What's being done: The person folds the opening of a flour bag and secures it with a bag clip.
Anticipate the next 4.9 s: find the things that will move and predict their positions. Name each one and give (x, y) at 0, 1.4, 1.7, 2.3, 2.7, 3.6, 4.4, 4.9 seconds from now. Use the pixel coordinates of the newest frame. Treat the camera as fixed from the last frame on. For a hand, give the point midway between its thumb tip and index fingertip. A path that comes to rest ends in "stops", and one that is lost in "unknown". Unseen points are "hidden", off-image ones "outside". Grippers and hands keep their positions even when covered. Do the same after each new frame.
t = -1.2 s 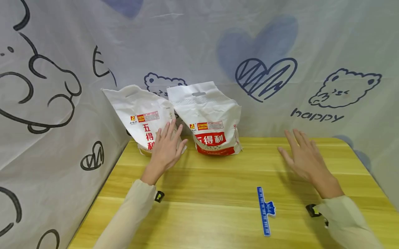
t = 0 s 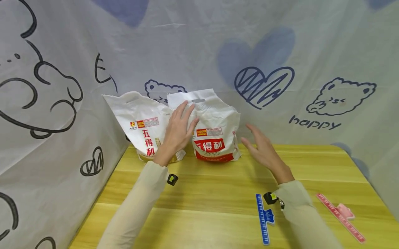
white flour bag with red label: (211, 128) (211, 128) (211, 128) (207, 128) (206, 129) (205, 131) (211, 139) (217, 147)
left hand: (195, 112) (207, 143) (207, 145) (208, 148) (206, 148) (204, 150) (212, 159) (217, 167)
right hand: (241, 131) (219, 144) (219, 146) (219, 148) (221, 148) (222, 150) (229, 160) (236, 168)

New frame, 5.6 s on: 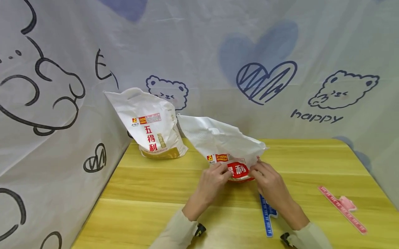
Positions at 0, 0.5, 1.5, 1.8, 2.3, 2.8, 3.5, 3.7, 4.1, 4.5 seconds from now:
left hand: (226, 170) (227, 172) (222, 167) (227, 160) (226, 131) (235, 117) (227, 123) (227, 127) (230, 133) (229, 132)
right hand: (247, 172) (249, 173) (247, 169) (250, 165) (264, 149) (265, 140) (264, 144) (262, 145) (262, 147) (261, 149)

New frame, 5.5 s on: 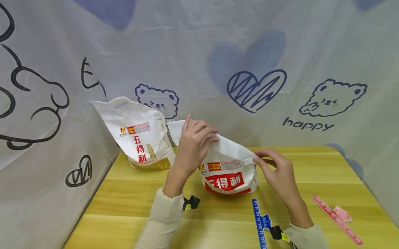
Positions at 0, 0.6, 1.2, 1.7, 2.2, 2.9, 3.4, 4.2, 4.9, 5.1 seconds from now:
blue bag clip: (261, 223) (261, 223) (261, 223) (261, 223) (261, 223) (261, 224) (267, 229) (275, 230) (281, 222) (284, 217)
right hand: (250, 155) (253, 155) (259, 163) (258, 183) (257, 198) (255, 211) (259, 216) (264, 215) (271, 208) (276, 203)

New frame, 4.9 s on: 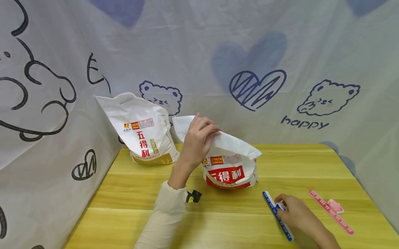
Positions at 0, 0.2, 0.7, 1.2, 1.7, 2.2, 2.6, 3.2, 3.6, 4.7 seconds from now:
blue bag clip: (279, 214) (282, 208) (286, 193) (282, 178) (284, 167) (279, 155) (273, 147) (266, 136) (263, 136) (251, 138)
right hand: (270, 201) (274, 197) (281, 184) (279, 172) (283, 159) (281, 150) (276, 144) (269, 133) (265, 132) (255, 132)

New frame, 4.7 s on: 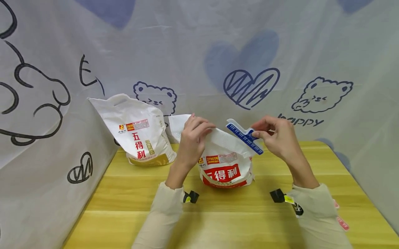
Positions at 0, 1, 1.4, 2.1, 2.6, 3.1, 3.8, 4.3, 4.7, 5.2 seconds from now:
blue bag clip: (246, 137) (242, 139) (237, 141) (233, 142) stops
left hand: (211, 128) (210, 128) (210, 128) (210, 127) (210, 128) (209, 132) (206, 149) (207, 158) (212, 167) (217, 175)
right hand: (250, 131) (245, 132) (240, 134) (235, 137) (234, 136) (234, 137) (245, 149) (246, 155) (238, 160) (234, 170)

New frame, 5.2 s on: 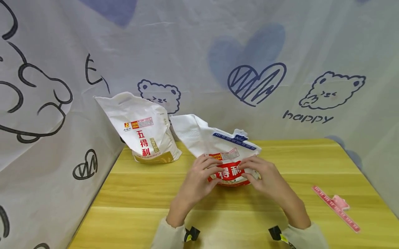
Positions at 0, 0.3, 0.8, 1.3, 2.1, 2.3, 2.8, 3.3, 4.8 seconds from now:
white flour bag with red label: (221, 151) (221, 152) (220, 151) (220, 151) (220, 150) (220, 149) (229, 145) (244, 142) (281, 132)
blue bag clip: (236, 140) (236, 140) (236, 140) (236, 140) (234, 142) (235, 141) (243, 137) (259, 134) (301, 123)
left hand: (220, 173) (221, 173) (221, 172) (220, 171) (218, 168) (219, 166) (227, 163) (241, 159) (276, 151)
right hand: (238, 168) (237, 170) (237, 174) (237, 172) (237, 171) (238, 170) (245, 166) (260, 163) (295, 155)

